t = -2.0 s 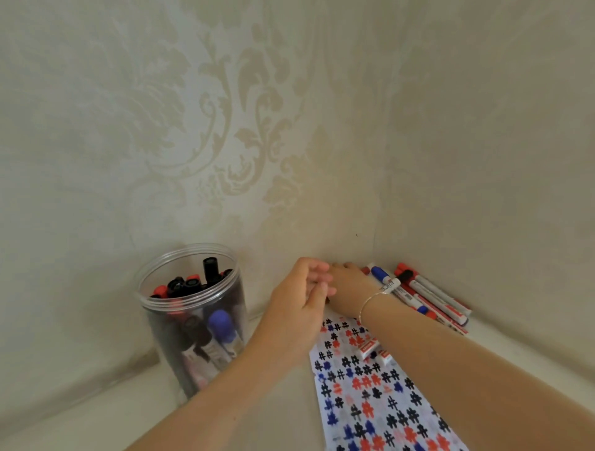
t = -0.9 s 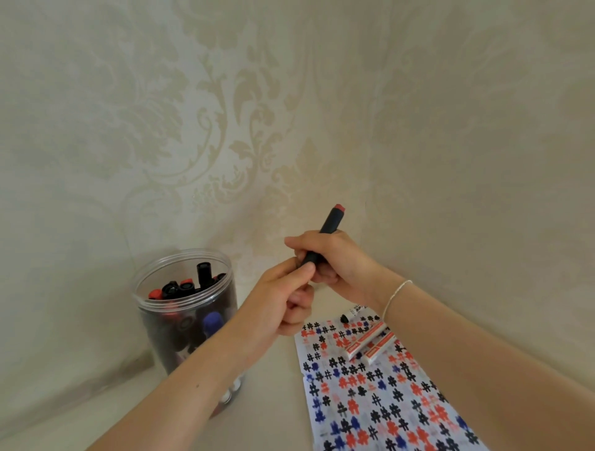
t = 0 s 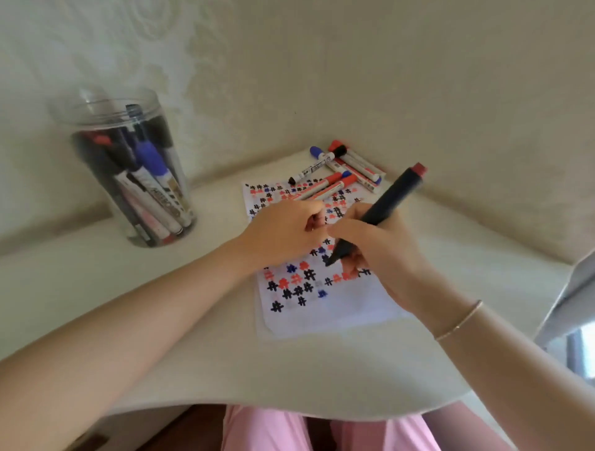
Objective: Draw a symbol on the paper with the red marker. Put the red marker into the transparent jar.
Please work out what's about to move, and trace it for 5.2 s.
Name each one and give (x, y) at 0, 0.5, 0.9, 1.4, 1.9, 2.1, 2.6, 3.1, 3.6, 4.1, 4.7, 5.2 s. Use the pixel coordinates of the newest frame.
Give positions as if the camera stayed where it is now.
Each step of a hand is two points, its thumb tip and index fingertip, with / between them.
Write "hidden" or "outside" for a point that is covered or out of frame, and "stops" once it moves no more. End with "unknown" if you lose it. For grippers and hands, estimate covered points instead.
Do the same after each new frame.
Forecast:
black-barrelled red marker: (376, 214) (369, 235) (370, 232) (376, 231) (375, 232) (372, 232) (387, 219) (385, 205) (366, 207) (363, 208) (343, 215) (329, 210)
left hand: (324, 225)/(317, 234) (327, 242)/(314, 242) (327, 241)/(314, 242) (331, 242)/(314, 242) (330, 241)/(314, 242) (327, 244)/(313, 243) (335, 239)/(318, 238) (317, 212)/(313, 191) (322, 229)/(322, 209) (331, 222)/(329, 205) (332, 220)/(327, 234) (320, 189)/(308, 214)
right hand: (327, 231)/(341, 238) (330, 249)/(350, 252) (334, 248)/(353, 252) (334, 250)/(348, 250) (333, 249)/(349, 251) (332, 249)/(350, 259) (341, 227)/(360, 230) (363, 189)/(367, 197) (346, 195)/(353, 204) (351, 192)/(361, 204) (380, 178)/(377, 201) (350, 188)/(352, 209)

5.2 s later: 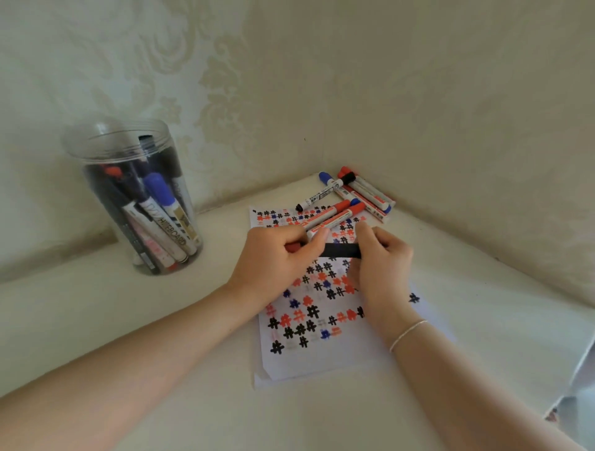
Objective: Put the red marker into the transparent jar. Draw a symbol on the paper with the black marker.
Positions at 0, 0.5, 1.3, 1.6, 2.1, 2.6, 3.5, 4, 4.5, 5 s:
black-barrelled red marker: (337, 250) (122, 21) (146, 104) (135, 111) (150, 109) (156, 126) hidden hidden hidden hidden
white-barrelled black marker: (325, 192) (325, 192) (325, 192) (287, 192) (228, 131) (197, 129) (194, 110) (170, 111) (179, 114) (282, 98)
left hand: (326, 230)/(315, 254) outside (139, 57)/(142, 76) (122, 63)/(124, 79) (152, 71)/(146, 84) (158, 122)/(143, 159) (162, 170)/(156, 165) (164, 152)/(161, 148) (169, 145)/(161, 141) (274, 104)/(272, 125)
right hand: (358, 227)/(360, 249) (224, 125)/(218, 150) (285, 210)/(272, 204) (277, 208)/(262, 200) (215, 87)/(216, 91) (157, 135)/(149, 109) (134, 123)/(141, 116) (179, 145)/(180, 151) (165, 123)/(178, 130) (280, 53)/(275, 84)

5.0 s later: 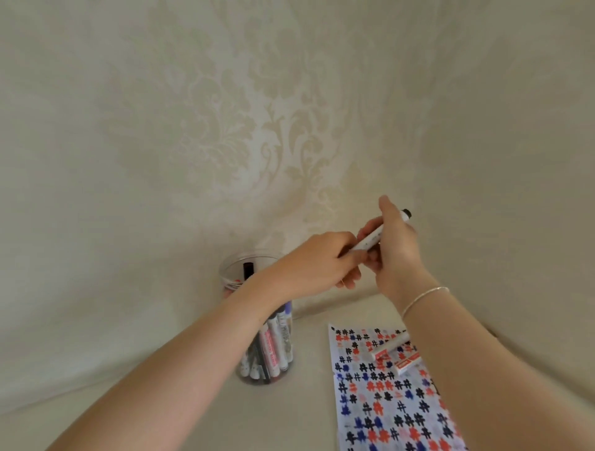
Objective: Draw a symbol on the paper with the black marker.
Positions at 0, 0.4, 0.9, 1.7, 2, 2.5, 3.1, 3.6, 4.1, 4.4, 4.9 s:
white-barrelled black marker: (374, 238) (404, 247) (417, 248) (493, 389) outside outside (512, 450) (510, 445) (509, 447) (511, 446) (502, 446)
left hand: (369, 248)/(364, 262) (393, 271)/(395, 284) (397, 262)/(401, 297) (415, 368)/(410, 369) (425, 397)/(400, 403) stops
right hand: (374, 203)/(369, 231) (367, 247)/(389, 252) (372, 258)/(389, 265) (424, 370)/(458, 390) (436, 450)/outside outside outside outside outside outside outside

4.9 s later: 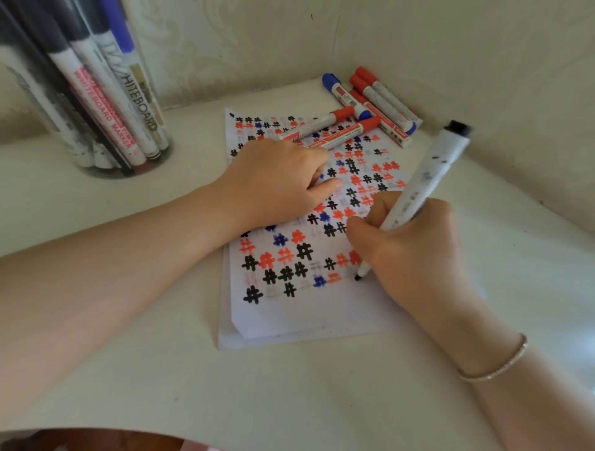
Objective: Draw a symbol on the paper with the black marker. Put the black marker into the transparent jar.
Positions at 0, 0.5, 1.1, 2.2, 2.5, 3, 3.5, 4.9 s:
white-barrelled black marker: (413, 199) (459, 195) (444, 193) (385, 37) outside outside outside outside
white-barrelled red marker: (317, 125) (317, 125) (317, 125) (317, 125) (317, 125) (274, 41) outside outside
left hand: (342, 171)/(310, 181) (354, 173)/(359, 145) (354, 181)/(351, 162) (330, 36)/(342, 68) outside unknown
right hand: (353, 215)/(376, 234) (450, 160)/(443, 180) (426, 168)/(434, 183) (352, 38)/(378, 38) outside (294, 112)/(288, 95) outside outside

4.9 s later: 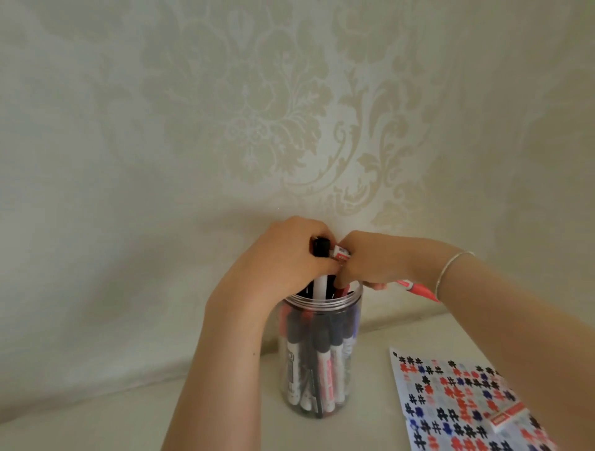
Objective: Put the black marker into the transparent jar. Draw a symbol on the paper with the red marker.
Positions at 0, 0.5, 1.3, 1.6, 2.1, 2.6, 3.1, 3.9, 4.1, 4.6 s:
white-barrelled red marker: (384, 273) (398, 271) (544, 261) outside outside outside outside outside outside outside
left hand: (343, 264)/(340, 244) (340, 282)/(334, 285) (506, 283)/(515, 311) (584, 321)/outside (594, 339)/outside outside (574, 444)/(540, 433) outside stops
right hand: (340, 280)/(350, 278) (350, 257)/(333, 258) (461, 251)/(495, 270) (531, 293)/(543, 319) (536, 303)/(545, 331) (550, 268)/(572, 305) outside outside outside outside

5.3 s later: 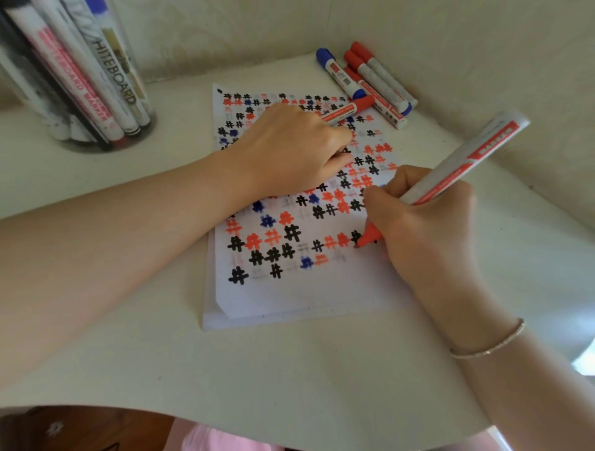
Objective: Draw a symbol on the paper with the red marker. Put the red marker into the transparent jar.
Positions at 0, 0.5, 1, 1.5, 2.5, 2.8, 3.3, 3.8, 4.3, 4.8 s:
white-barrelled red marker: (440, 179) (431, 181) (438, 178) (424, 185) (473, 181) (434, 176) (407, 164) (340, 45) (325, 20) outside
left hand: (348, 147)/(320, 154) (349, 147)/(320, 153) (347, 146)/(321, 155) (349, 148)/(322, 155) (338, 151)/(374, 107) (352, 162)/(377, 113) (366, 149)/(384, 134) (328, 22)/(333, 30) outside unknown
right hand: (369, 201)/(385, 218) (365, 205)/(382, 219) (363, 199)/(380, 215) (364, 204)/(385, 222) (453, 151)/(438, 155) (421, 156)/(432, 167) (427, 140)/(390, 145) (341, 25)/(345, 32) (303, 12)/outside outside

